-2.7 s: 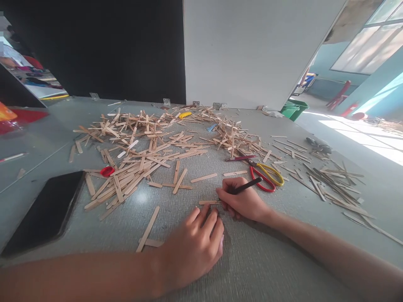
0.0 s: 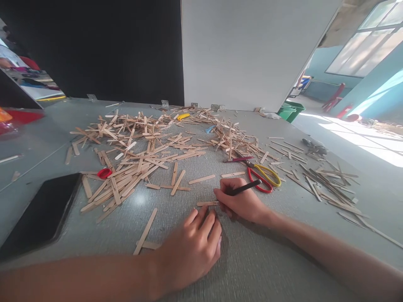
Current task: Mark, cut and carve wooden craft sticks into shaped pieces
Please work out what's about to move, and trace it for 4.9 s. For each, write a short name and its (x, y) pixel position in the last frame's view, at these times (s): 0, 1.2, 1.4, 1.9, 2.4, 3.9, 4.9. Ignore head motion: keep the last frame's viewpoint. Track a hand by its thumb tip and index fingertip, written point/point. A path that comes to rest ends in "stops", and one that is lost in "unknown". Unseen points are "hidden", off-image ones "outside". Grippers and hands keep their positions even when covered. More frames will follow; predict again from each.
left hand: (220, 236)/(219, 223) (220, 235)/(219, 222) (220, 235)/(219, 222) (220, 236)/(219, 222) (219, 235)/(220, 222) (219, 235)/(219, 221) (216, 234)/(234, 212)

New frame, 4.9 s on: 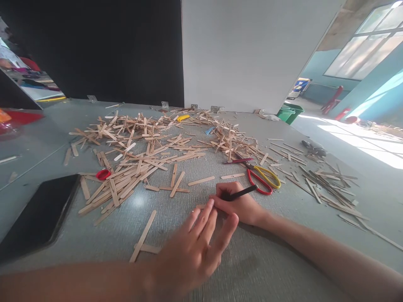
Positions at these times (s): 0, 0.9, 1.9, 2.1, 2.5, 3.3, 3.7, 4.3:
black pen: (240, 194) (240, 192) (241, 193) (241, 193) (240, 193) (241, 193) (241, 193) (251, 188)
left hand: (216, 238)/(234, 216) (218, 192)/(217, 178) (222, 209)/(216, 191) (225, 211)/(218, 188) (224, 203)/(215, 185) (203, 178)/(200, 182) (206, 190)/(206, 188) (202, 184)/(195, 200)
right hand: (210, 200)/(223, 205) (209, 200)/(223, 205) (210, 201)/(221, 206) (211, 201)/(221, 206) (211, 202)/(220, 206) (211, 199)/(222, 205) (210, 199)/(222, 205) (217, 180)/(219, 185)

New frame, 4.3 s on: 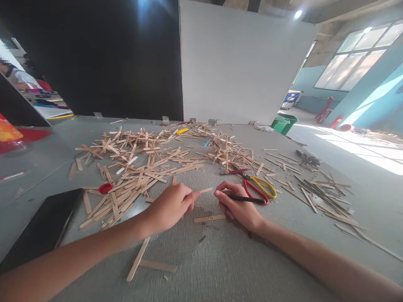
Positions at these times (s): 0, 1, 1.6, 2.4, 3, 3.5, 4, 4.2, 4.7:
black pen: (246, 199) (204, 173) stops
maroon craft knife: (237, 172) (238, 166) (232, 192) (241, 210) (242, 214) (240, 213) (241, 217) (242, 221) (244, 221)
left hand: (200, 196)/(193, 212) (213, 279)/(219, 235) (219, 268)/(220, 227) (216, 265)/(223, 233) (215, 265)/(225, 235) (217, 267)/(225, 233) (220, 281)/(228, 238) (222, 284)/(228, 242) (220, 285)/(227, 244)
right hand: (214, 192)/(217, 197) (239, 170)/(236, 173) (224, 185)/(218, 199) (214, 212)/(220, 222) (213, 214)/(222, 224) (212, 213)/(223, 225) (214, 210)/(231, 222) (215, 214)/(232, 224) (216, 212)/(233, 225)

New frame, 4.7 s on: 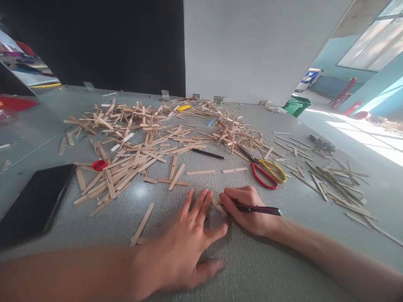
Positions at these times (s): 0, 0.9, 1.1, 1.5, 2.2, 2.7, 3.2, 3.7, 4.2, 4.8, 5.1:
maroon craft knife: (255, 209) (253, 205) (253, 207) (254, 212) (256, 213) (244, 189) (221, 193) (216, 199) (215, 199) (218, 202) (219, 198)
wooden craft stick: (219, 206) (220, 206) (220, 206) (218, 205) (219, 206) (212, 207) (203, 205) (206, 203) (208, 202) (210, 202) (211, 201)
left hand: (220, 267)/(228, 227) (217, 263)/(229, 221) (217, 264)/(230, 221) (215, 264)/(229, 219) (217, 265)/(229, 221) (200, 209)/(202, 215) (203, 195)/(193, 202) (204, 198)/(193, 203) (206, 199)/(193, 204) (210, 203)/(197, 207) (210, 201)/(199, 207)
right hand: (219, 196)/(237, 210) (218, 192)/(235, 207) (218, 194)/(235, 207) (219, 199)/(235, 210) (222, 196)/(238, 210) (246, 172)/(233, 158) (233, 195)/(218, 191) (226, 203)/(214, 199) (227, 205)/(216, 199) (242, 203)/(235, 209) (237, 199)/(233, 205)

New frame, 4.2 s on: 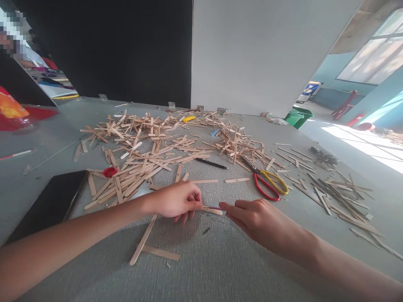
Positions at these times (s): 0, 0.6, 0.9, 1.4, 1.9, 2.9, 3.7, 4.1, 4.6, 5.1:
maroon craft knife: (218, 208) (221, 212) (222, 208) (222, 210) (220, 210) (227, 210) (221, 215) (227, 208) (225, 193) (225, 194)
wooden craft stick: (212, 211) (213, 211) (215, 210) (217, 209) (217, 205) (221, 203) (220, 205) (220, 205) (218, 183) (220, 183)
left hand: (210, 208)/(197, 213) (213, 212)/(201, 215) (213, 210)/(203, 216) (213, 210)/(204, 221) (213, 208)/(205, 221) (216, 202)/(208, 212) (216, 207)/(210, 219) (218, 204)/(210, 216) (220, 200)/(215, 200) (217, 196)/(213, 203)
right hand: (230, 215)/(219, 209) (245, 214)/(238, 220) (240, 209)/(236, 215) (242, 206)/(239, 213) (241, 216)/(238, 223) (230, 210)/(242, 225) (220, 228)/(229, 238) (238, 213)/(236, 221) (232, 200)/(230, 211) (233, 200)/(232, 214)

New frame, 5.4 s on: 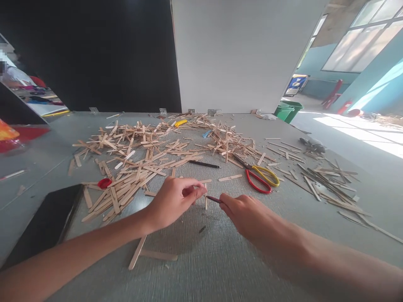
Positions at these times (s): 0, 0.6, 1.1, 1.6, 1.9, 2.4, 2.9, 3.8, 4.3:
maroon craft knife: (215, 200) (212, 205) (211, 205) (213, 209) (212, 206) (209, 204) (211, 211) (223, 215) (229, 218)
wooden craft stick: (206, 198) (204, 202) (205, 202) (206, 202) (205, 202) (202, 203) (203, 210) (214, 220) hidden
left hand: (207, 188)/(205, 197) (204, 195)/(191, 211) (205, 196)/(189, 214) (206, 200)/(190, 214) (206, 197)/(188, 212) (198, 191)/(186, 206) (197, 202)/(183, 217) (204, 228)/(203, 248) (190, 196)/(188, 210)
right hand: (228, 208)/(228, 217) (243, 227)/(226, 224) (248, 237)/(227, 226) (239, 230)/(223, 225) (244, 232)/(233, 233) (236, 223)/(223, 226) (238, 229)/(226, 232) unknown

